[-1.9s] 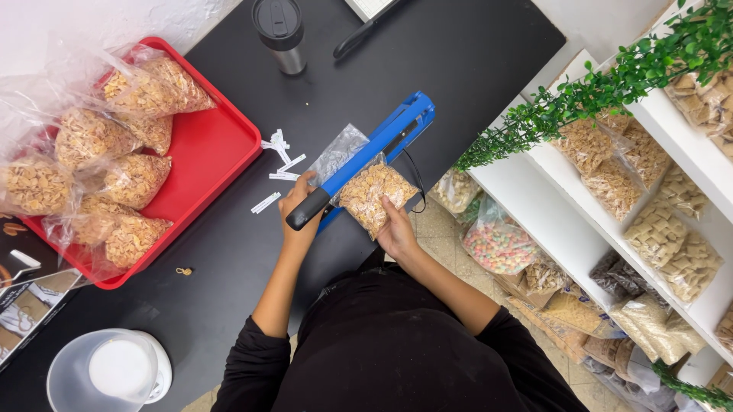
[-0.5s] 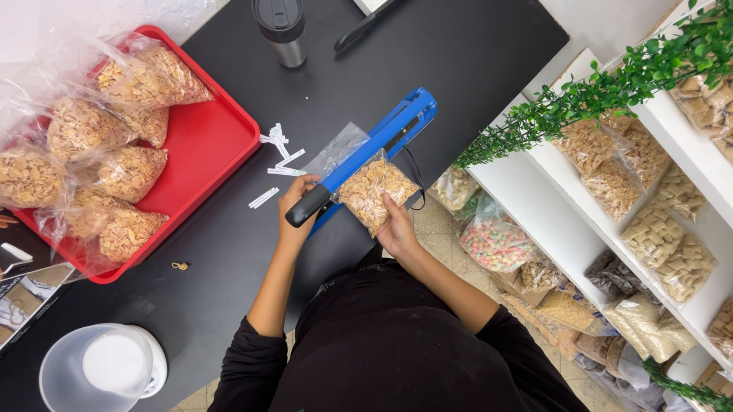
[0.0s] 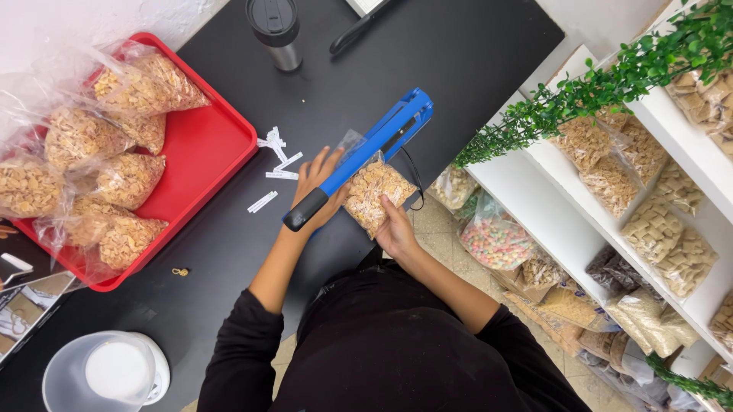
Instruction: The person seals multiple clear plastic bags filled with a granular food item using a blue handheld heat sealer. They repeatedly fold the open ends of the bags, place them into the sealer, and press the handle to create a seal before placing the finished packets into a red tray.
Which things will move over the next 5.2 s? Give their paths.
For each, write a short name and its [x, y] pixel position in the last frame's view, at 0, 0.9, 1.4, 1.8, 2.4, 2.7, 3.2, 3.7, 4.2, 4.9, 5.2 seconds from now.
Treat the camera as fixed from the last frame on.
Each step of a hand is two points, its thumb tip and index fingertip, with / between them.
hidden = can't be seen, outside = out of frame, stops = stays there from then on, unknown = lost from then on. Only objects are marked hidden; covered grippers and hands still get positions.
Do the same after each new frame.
small clear bag of cereal flakes: [372, 189] [368, 187] [372, 190] [374, 189] [369, 188] [369, 188] [370, 186] [371, 187] [371, 188] [382, 206] [380, 206]
left hand: [346, 181]/[349, 167] [318, 207]/[313, 191] [342, 187]/[345, 177] [344, 187]/[351, 175] [313, 199]/[310, 187] [325, 201]/[320, 188] [325, 189]/[325, 189] [321, 188]/[323, 188] [322, 192]/[322, 191] [377, 230]/[373, 215] [367, 222]/[375, 211]
right hand: [387, 199]/[383, 194] [385, 198]/[382, 193] [384, 198]/[381, 192] [385, 196]/[380, 191] [386, 195]/[381, 189] [385, 195]/[381, 190] [383, 193]/[378, 187] [384, 192]/[377, 187] [387, 196]/[376, 193] [423, 205]/[395, 187] [411, 210]/[406, 189]

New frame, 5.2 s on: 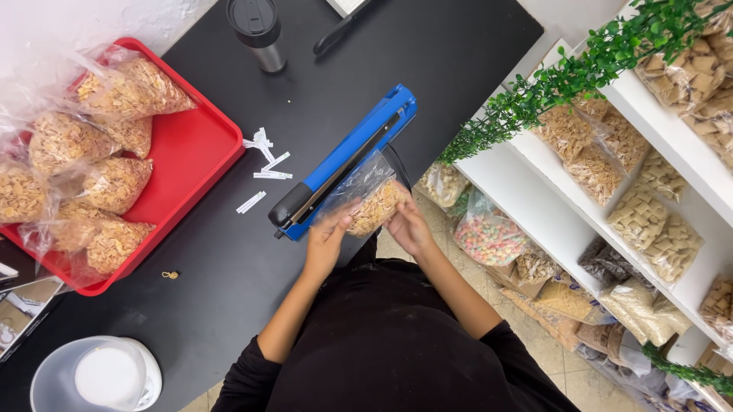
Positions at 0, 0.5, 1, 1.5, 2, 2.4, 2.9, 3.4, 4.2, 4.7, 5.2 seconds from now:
small clear bag of cereal flakes: [366, 201] [365, 205] [356, 206] [351, 206] [348, 208] stops
left hand: [352, 216]/[360, 205] [345, 215]/[355, 206] [332, 217]/[344, 206] [324, 218]/[322, 213] [252, 214]/[245, 203] [248, 213]/[244, 211] [248, 212]/[247, 209] [254, 213]/[251, 203] [253, 216]/[252, 213] [254, 215]/[251, 213] [228, 219]/[226, 215]
right hand: [399, 205]/[393, 185] [381, 195]/[385, 170] [378, 191]/[378, 178] [377, 188]/[377, 181] [397, 180]/[399, 169] [399, 185]/[401, 172] [397, 185]/[399, 173] [397, 186]/[398, 172] [394, 189]/[396, 176] [394, 190]/[397, 176] [399, 189]/[401, 179]

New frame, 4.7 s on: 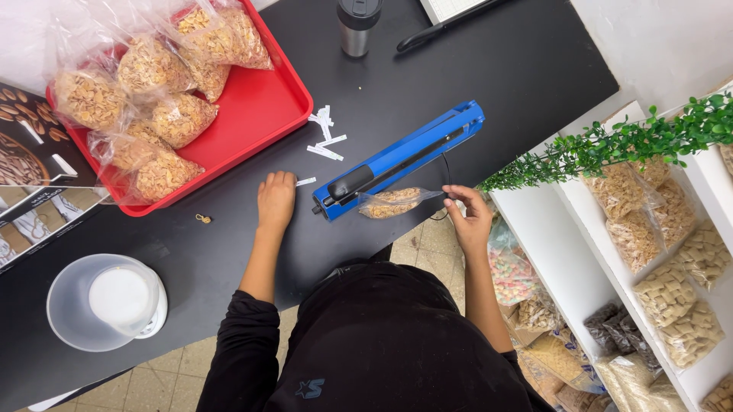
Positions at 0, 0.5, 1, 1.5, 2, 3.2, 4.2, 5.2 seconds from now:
small clear bag of cereal flakes: [392, 204] [392, 201] [405, 199] [411, 198] [406, 200] [401, 203] stops
white paper label strip: [304, 182] [295, 172] [415, 214] [418, 209] [430, 202] hidden hidden hidden
left hand: [294, 185]/[293, 183] [282, 180]/[282, 176] [399, 227]/[405, 221] [401, 208]/[398, 200] [385, 207]/[386, 207] [387, 210]/[390, 202] [376, 211]/[389, 200] [381, 216]/[388, 203]
right hand: [444, 198]/[451, 186] [450, 198]/[456, 190] [406, 237]/[409, 224] [423, 210]/[422, 206] [439, 202]/[436, 201] [419, 207]/[403, 206] [390, 224]/[392, 212] [411, 209]/[405, 203]

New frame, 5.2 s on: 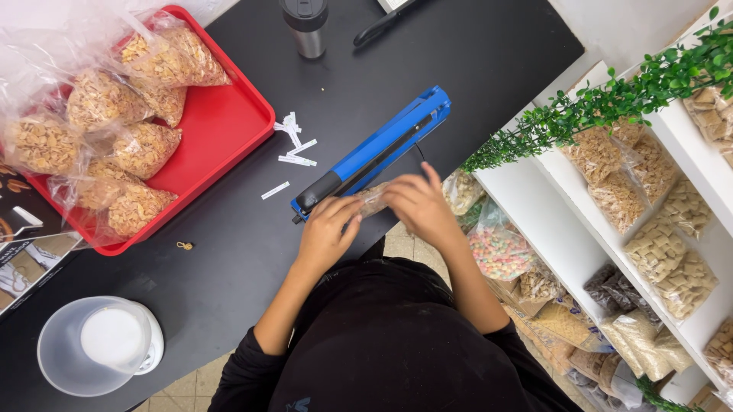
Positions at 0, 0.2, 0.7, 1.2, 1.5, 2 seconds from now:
left hand: [359, 216]/[364, 202] [361, 230]/[355, 200] [345, 212]/[342, 205] [347, 213]/[343, 206] [345, 214]/[344, 205] [342, 210]/[345, 204]
right hand: [388, 204]/[381, 199] [401, 194]/[405, 166] [407, 182]/[408, 167] [408, 184]/[406, 183] [408, 184]/[406, 182] [402, 190]/[403, 185]

